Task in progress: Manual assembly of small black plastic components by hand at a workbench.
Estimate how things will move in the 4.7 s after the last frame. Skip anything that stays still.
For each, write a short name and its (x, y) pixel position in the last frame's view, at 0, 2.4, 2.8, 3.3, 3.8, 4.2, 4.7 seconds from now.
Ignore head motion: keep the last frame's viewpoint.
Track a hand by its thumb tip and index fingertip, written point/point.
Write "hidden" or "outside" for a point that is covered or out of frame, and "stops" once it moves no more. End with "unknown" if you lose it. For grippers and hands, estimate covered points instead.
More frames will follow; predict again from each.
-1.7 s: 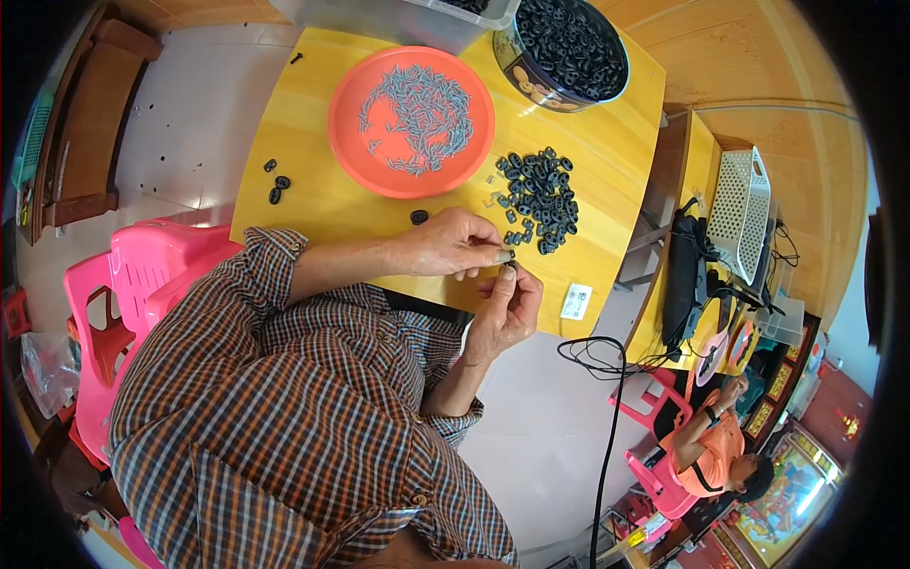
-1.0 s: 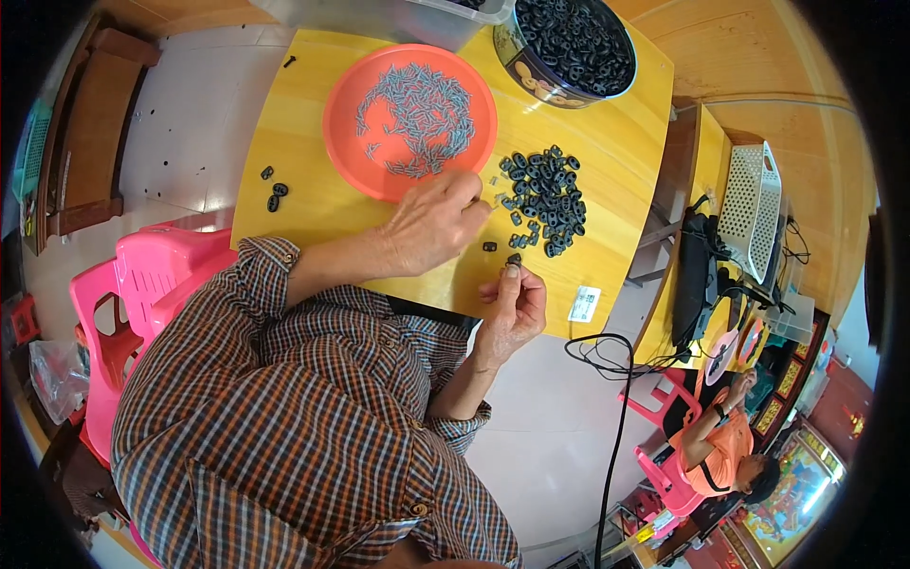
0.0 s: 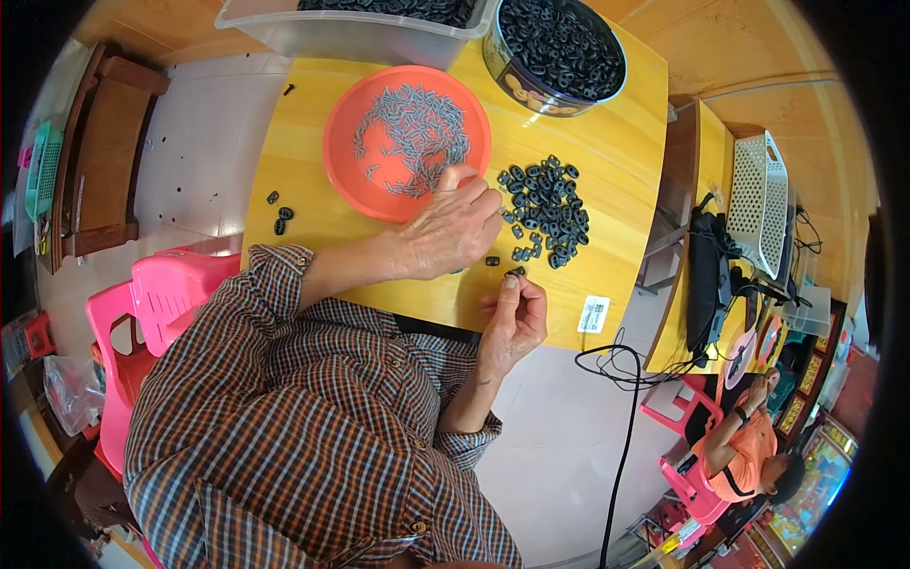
left hand: (481, 232)/(481, 228) (493, 264)/(500, 266) (496, 263)/(501, 266) (496, 266)/(499, 269) (500, 260)/(503, 267) (498, 264)/(501, 265) (523, 229)/(528, 217)

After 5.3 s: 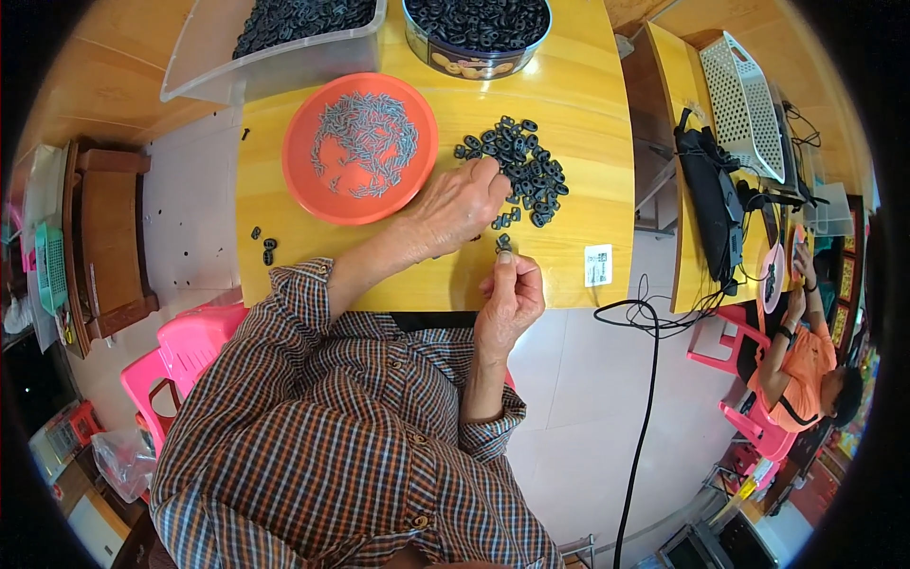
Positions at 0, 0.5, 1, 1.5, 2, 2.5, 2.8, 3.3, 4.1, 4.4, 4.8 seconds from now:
black oval plastic housing: hidden (496, 214) (493, 225) (493, 231) (490, 231) (483, 238) (491, 231) (491, 237) (489, 242) (485, 245) (482, 252)
left hand: (487, 200)/(495, 188) (492, 204)/(507, 201) (485, 225)/(502, 216) (486, 240)/(503, 218) (484, 238)/(500, 224) (480, 226)/(491, 223) (480, 236)/(499, 219) (481, 241)/(501, 223) (477, 247)/(496, 234) (471, 249)/(490, 237) (466, 253)/(484, 242)

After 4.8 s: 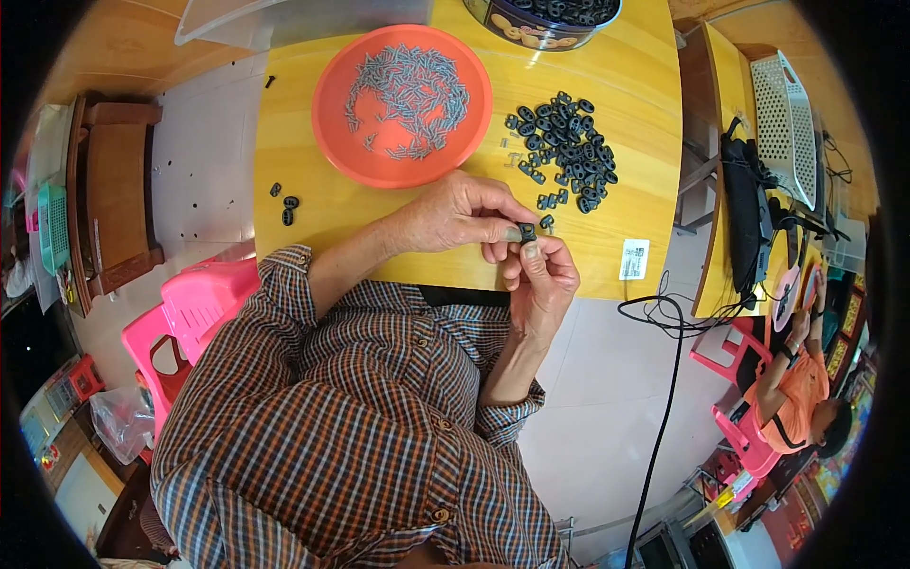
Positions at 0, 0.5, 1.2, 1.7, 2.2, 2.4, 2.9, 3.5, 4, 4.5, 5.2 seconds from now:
black oval plastic housing: (526, 232) (525, 237) (525, 221) (520, 218) (517, 229) (518, 230) (487, 240) (463, 232) stops
left hand: (510, 231)/(530, 222) (511, 237)/(531, 229) (513, 225)/(534, 212) (509, 223)/(529, 211) (510, 235)/(530, 225) (511, 235)/(530, 224) (462, 224)/(474, 205) (445, 211)/(456, 193) (460, 215)/(473, 199) (488, 194)/(505, 171) (498, 174)/(500, 161)
right hand: (534, 243)/(526, 247) (531, 246)/(526, 250) (542, 239)/(531, 240) (536, 235)/(526, 238) (528, 239)/(518, 246) (531, 238)/(522, 244) (504, 244)/(500, 242) (482, 241)/(484, 242) (512, 222)/(517, 217) (538, 189)/(546, 185) (527, 191)/(535, 190)

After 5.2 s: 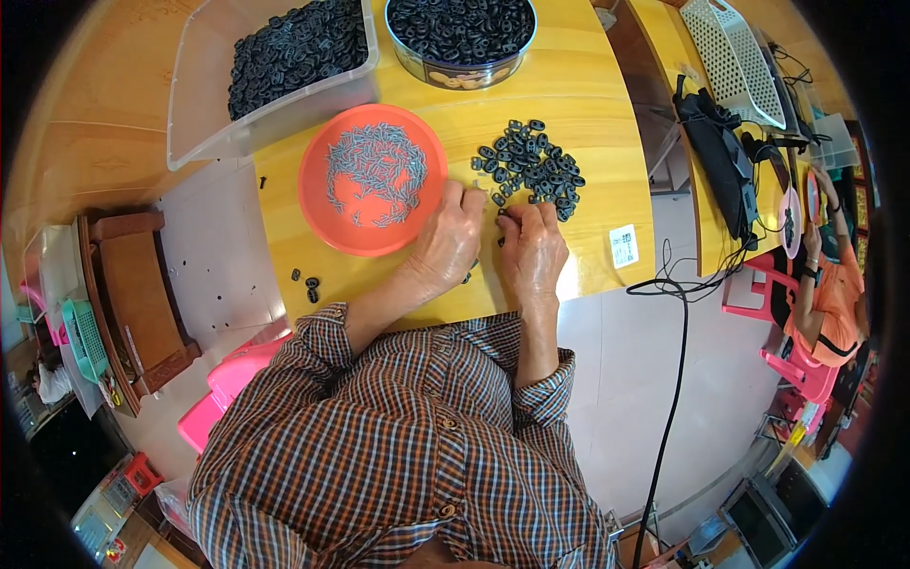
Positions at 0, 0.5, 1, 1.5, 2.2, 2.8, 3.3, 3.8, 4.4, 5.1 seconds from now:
small black plastic plunger insert: (503, 213) (516, 213) (530, 213) (533, 219) (527, 222) (520, 226) (513, 227) (519, 232) (530, 234) (529, 233)
left hand: (479, 212)/(478, 200) (476, 211)/(478, 203) (507, 222)/(501, 224) (518, 228)/(523, 237) (513, 220)/(518, 224) (513, 220)/(514, 222) (505, 214)/(509, 219) (511, 226)/(514, 230) stops
right hand: (509, 219)/(516, 215) (526, 213)/(533, 213) (534, 220)/(531, 218) (536, 226)/(534, 223) (539, 229)/(528, 234) (526, 232)/(523, 235) (524, 238)/(532, 221) (531, 242)/(527, 232) (542, 239)/(531, 238) (539, 242)/(528, 246)

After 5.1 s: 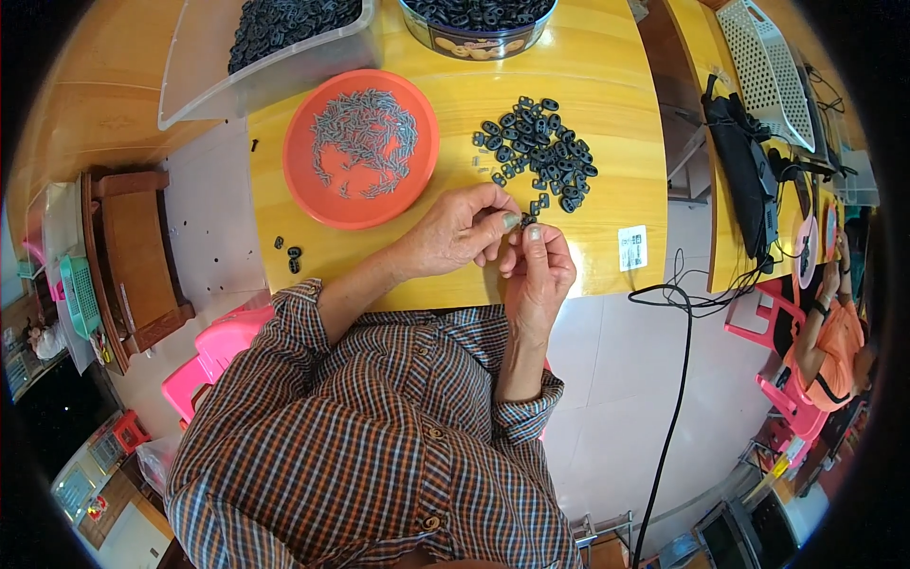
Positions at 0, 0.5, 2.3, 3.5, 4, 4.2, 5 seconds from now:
small black plastic plunger insert: (529, 220) (527, 219) (517, 225) (536, 221) (540, 222) (541, 222) (548, 223)
left hand: (512, 218)/(514, 220) (512, 217)/(513, 220) (506, 219)/(508, 225) (479, 189)/(487, 175) (491, 189)/(497, 179) (491, 189)/(496, 179) (502, 161)/(498, 150)

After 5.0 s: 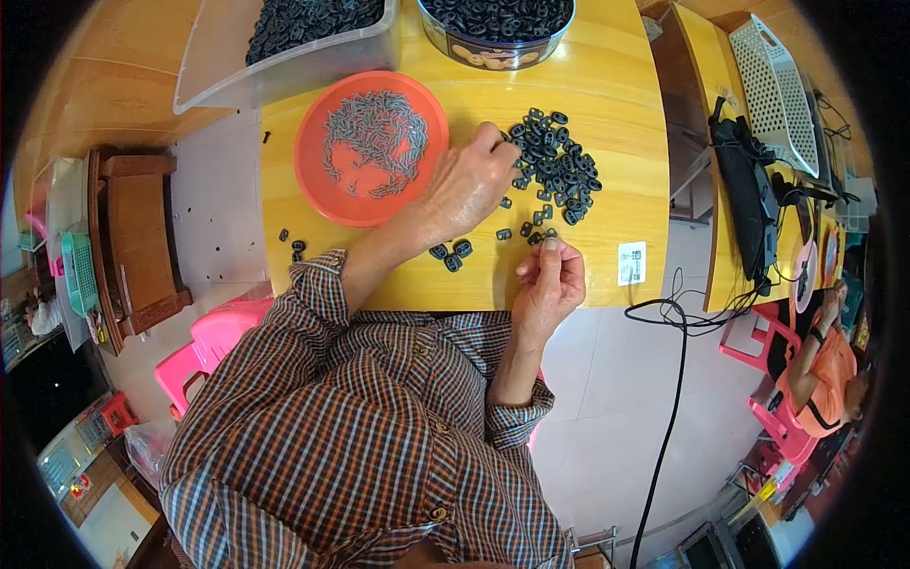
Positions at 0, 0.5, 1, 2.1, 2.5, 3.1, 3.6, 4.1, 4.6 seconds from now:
black oval plastic housing: hidden hidden (531, 182) (537, 219) (530, 216) stops
left hand: (509, 170)/(506, 159) (497, 181)/(510, 165) (522, 187)/(531, 173) (523, 228)/(541, 208) (520, 229)/(541, 208) (519, 209)/(535, 201) (515, 219)/(538, 202) stops

